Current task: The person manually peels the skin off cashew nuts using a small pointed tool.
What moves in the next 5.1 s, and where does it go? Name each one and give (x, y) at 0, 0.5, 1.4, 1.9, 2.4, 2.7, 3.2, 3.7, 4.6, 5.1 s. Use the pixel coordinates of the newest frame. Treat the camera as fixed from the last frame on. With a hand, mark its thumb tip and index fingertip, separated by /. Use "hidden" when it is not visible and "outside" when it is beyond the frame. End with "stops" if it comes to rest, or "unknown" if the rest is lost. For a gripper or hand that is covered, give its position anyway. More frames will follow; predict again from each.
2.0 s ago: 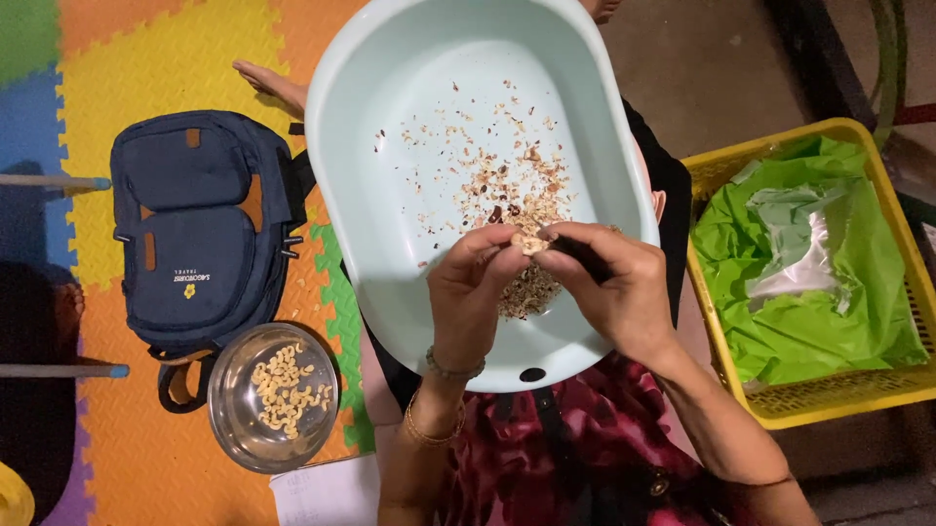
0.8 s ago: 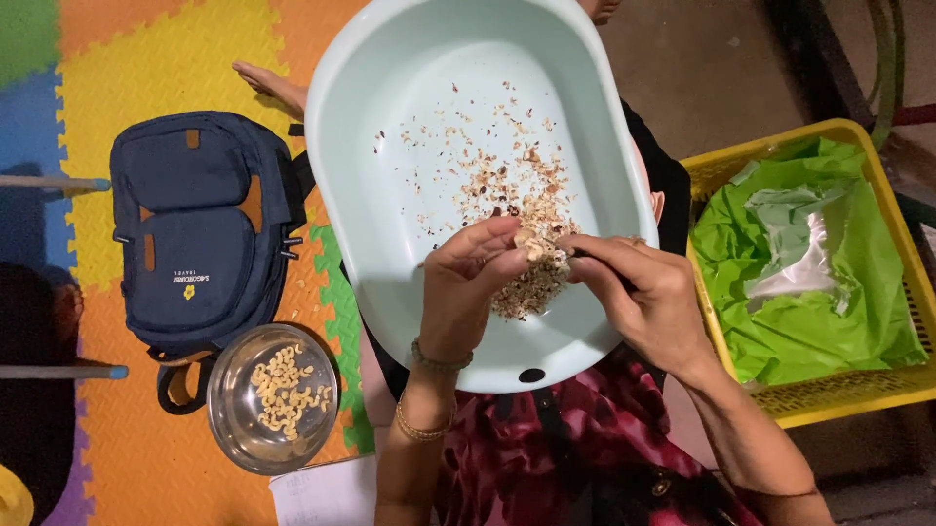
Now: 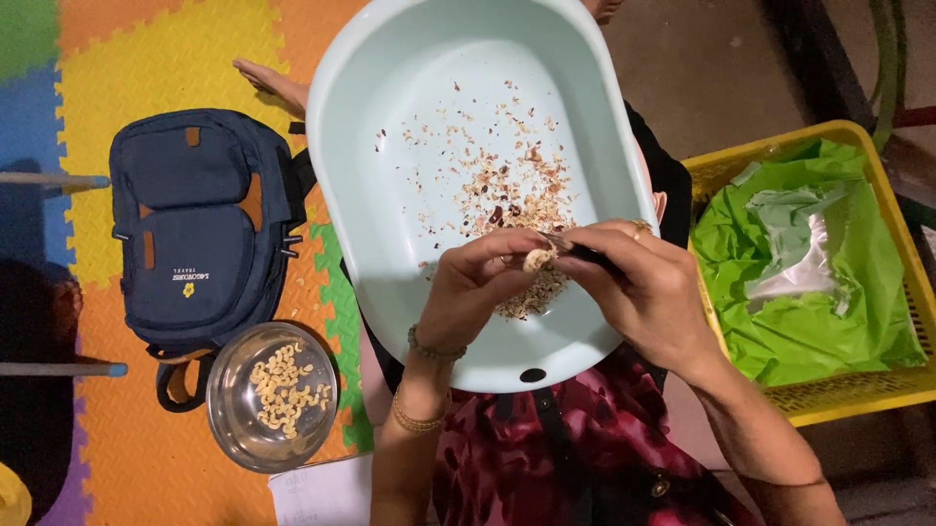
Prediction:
pale cashew nut: (538, 259) (545, 258) (562, 260) (567, 262) (560, 259) (556, 258) (555, 256) (555, 255) (556, 258) (551, 242)
small black-handled peeling knife: (595, 259) (614, 283) (633, 287) (644, 290) (644, 291) (651, 288) (639, 289) (636, 287) (617, 282) (634, 285)
left hand: (531, 278)/(532, 248) (540, 278)/(543, 241) (560, 280)/(560, 246) (558, 279)/(565, 247) (549, 281)/(558, 246) (545, 283)/(551, 248) (543, 277)/(552, 241) (545, 275)/(552, 235) (543, 275)/(556, 243) (545, 261)/(550, 227)
right hand: (567, 258)/(557, 244) (586, 282)/(562, 271) (592, 279)/(574, 267) (596, 275)/(575, 265) (597, 281)/(581, 269) (594, 273)/(581, 260) (604, 270)/(588, 255) (606, 268)/(591, 253) (597, 268)/(571, 283) (589, 271)/(581, 253)

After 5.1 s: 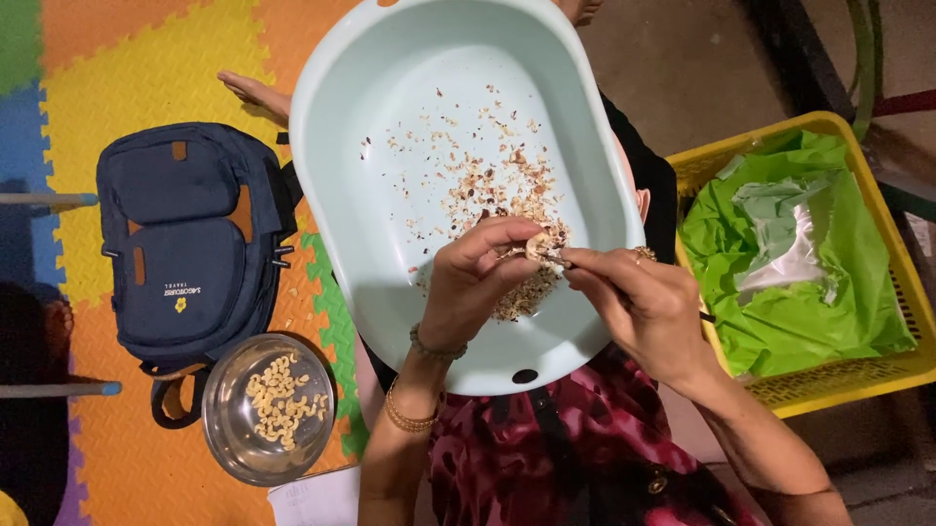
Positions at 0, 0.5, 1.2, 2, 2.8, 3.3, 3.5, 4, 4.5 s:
small black-handled peeling knife: (622, 285) (620, 278) (594, 260) (632, 281) (632, 280) (633, 279) (631, 278) (633, 283) (607, 274)
left hand: (533, 264)/(537, 230) (527, 265)/(533, 232) (523, 245)/(534, 223) (522, 273)/(525, 231) (529, 271)/(534, 228) (530, 265)/(538, 226) (529, 266)/(536, 227) (523, 275)/(535, 242) (518, 273)/(529, 235)
right hand: (577, 272)/(568, 255) (568, 258)/(561, 250) (545, 258)/(548, 239) (573, 275)/(556, 254) (572, 270)/(565, 256) (583, 265)/(575, 247) (581, 262)/(572, 245) (573, 269)/(565, 254) (584, 271)/(559, 264)

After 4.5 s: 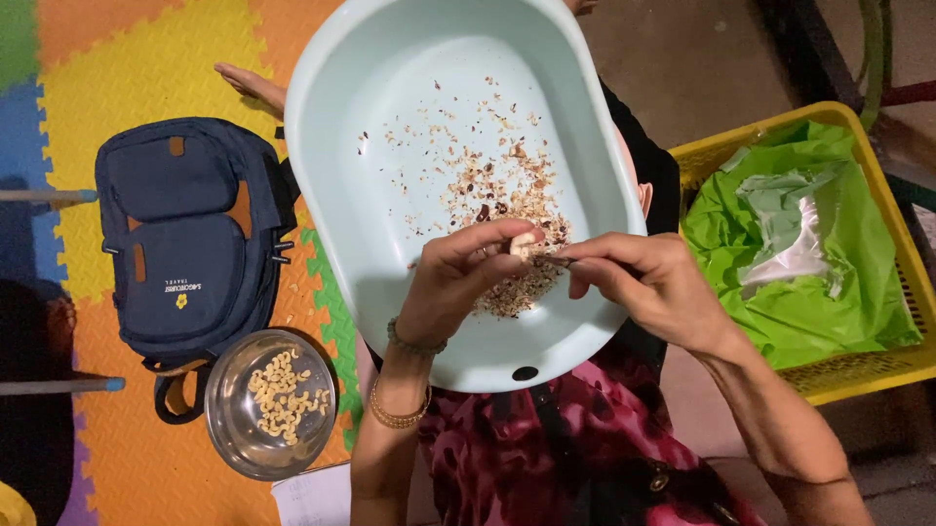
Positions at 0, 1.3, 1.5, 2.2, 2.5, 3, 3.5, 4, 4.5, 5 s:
small black-handled peeling knife: (607, 267) (587, 260) (623, 270) (599, 249) (619, 227) (589, 257) (578, 245) (599, 277) (608, 282) (606, 282)
left hand: (516, 266)/(527, 228) (532, 279)/(532, 241) (530, 275)/(530, 243) (522, 260)/(530, 229) (519, 262)/(524, 234) (503, 244)/(510, 220) (510, 250)/(515, 223) (505, 245)/(514, 220) (499, 244)/(506, 222) (492, 238)/(508, 224)
right hand: (583, 265)/(558, 257) (553, 255)/(540, 241) (557, 257)/(537, 259) (557, 252)/(548, 241) (576, 224)/(563, 212) (557, 265)/(549, 233) (544, 254)/(534, 241) (561, 260)/(544, 237) (548, 256)/(549, 257) (553, 262)/(546, 265)

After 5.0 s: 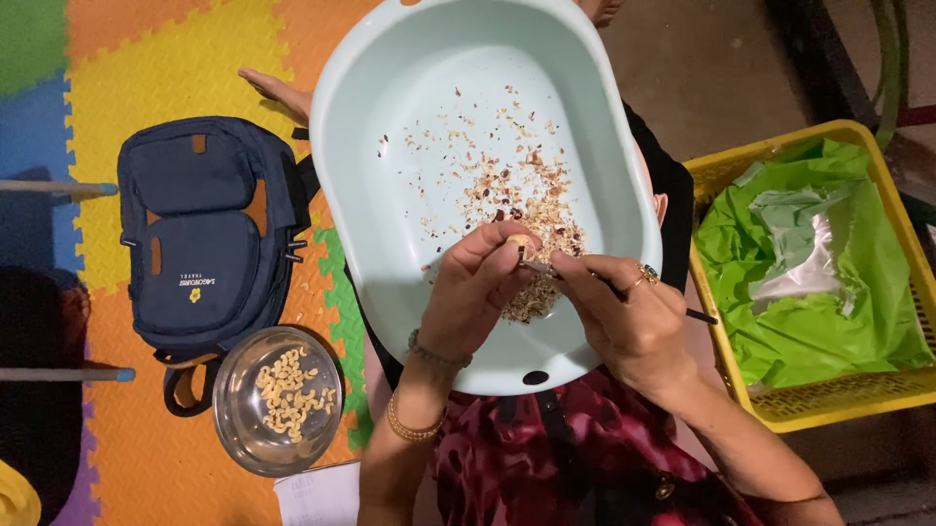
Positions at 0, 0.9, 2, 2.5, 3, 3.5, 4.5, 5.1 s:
pale cashew nut: (521, 245) (539, 257) (528, 243) (531, 245) (532, 248) (543, 262) (528, 244) (532, 250)
small black-handled peeling knife: (620, 292) (627, 274) (628, 289) (621, 290) (628, 289) (629, 277) (622, 290) (630, 293)
left hand: (507, 245)/(523, 232) (534, 264)/(534, 245) (520, 250)/(525, 234) (521, 258)/(524, 237) (532, 267)/(527, 242) (545, 276)/(540, 254) (516, 251)/(519, 237) (522, 257)/(522, 238)
right hand: (567, 271)/(561, 274) (572, 249)/(561, 248) (582, 264)/(574, 259) (571, 269)/(561, 267) (574, 271)/(568, 275) (574, 253)/(564, 248) (571, 267)/(561, 264) (581, 267)/(573, 264)

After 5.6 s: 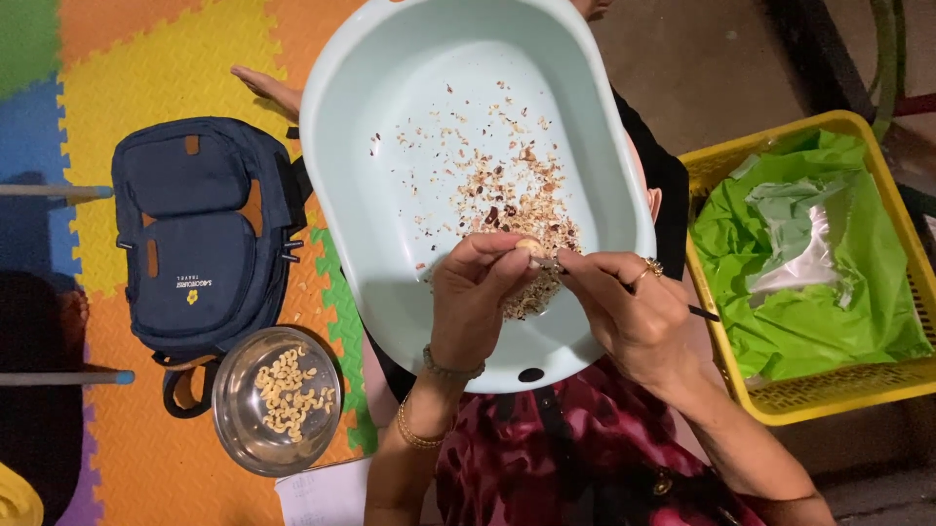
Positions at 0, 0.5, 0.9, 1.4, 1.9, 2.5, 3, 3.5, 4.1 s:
pale cashew nut: (529, 248) (527, 247) (528, 249) (527, 249) (538, 260) (533, 255) (540, 264) (532, 251) (547, 267)
left hand: (521, 258)/(518, 243) (521, 255)/(518, 244) (518, 255)/(517, 243) (519, 253)/(518, 243) (529, 259)/(528, 248) (540, 283)/(524, 249) (550, 290)/(532, 247) (540, 275)/(524, 236) (558, 291)/(539, 261)
right hand: (571, 266)/(564, 271) (571, 270)/(564, 270) (575, 269)/(569, 269) (573, 272)/(564, 272) (578, 259)/(562, 248) (573, 279)/(570, 283) (581, 258)/(572, 250) (572, 275)/(565, 275) (574, 256)/(564, 253)

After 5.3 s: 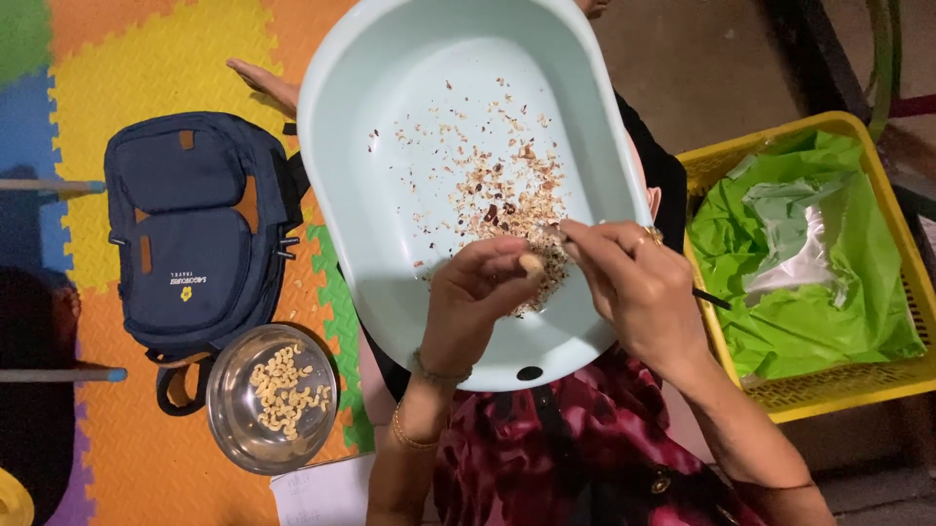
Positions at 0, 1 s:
small black-handled peeling knife: (636, 267) (590, 92)
left hand: (533, 287)/(523, 248) (261, 417)/(248, 422)
right hand: (579, 241)/(565, 230) (572, 109)/(583, 78)

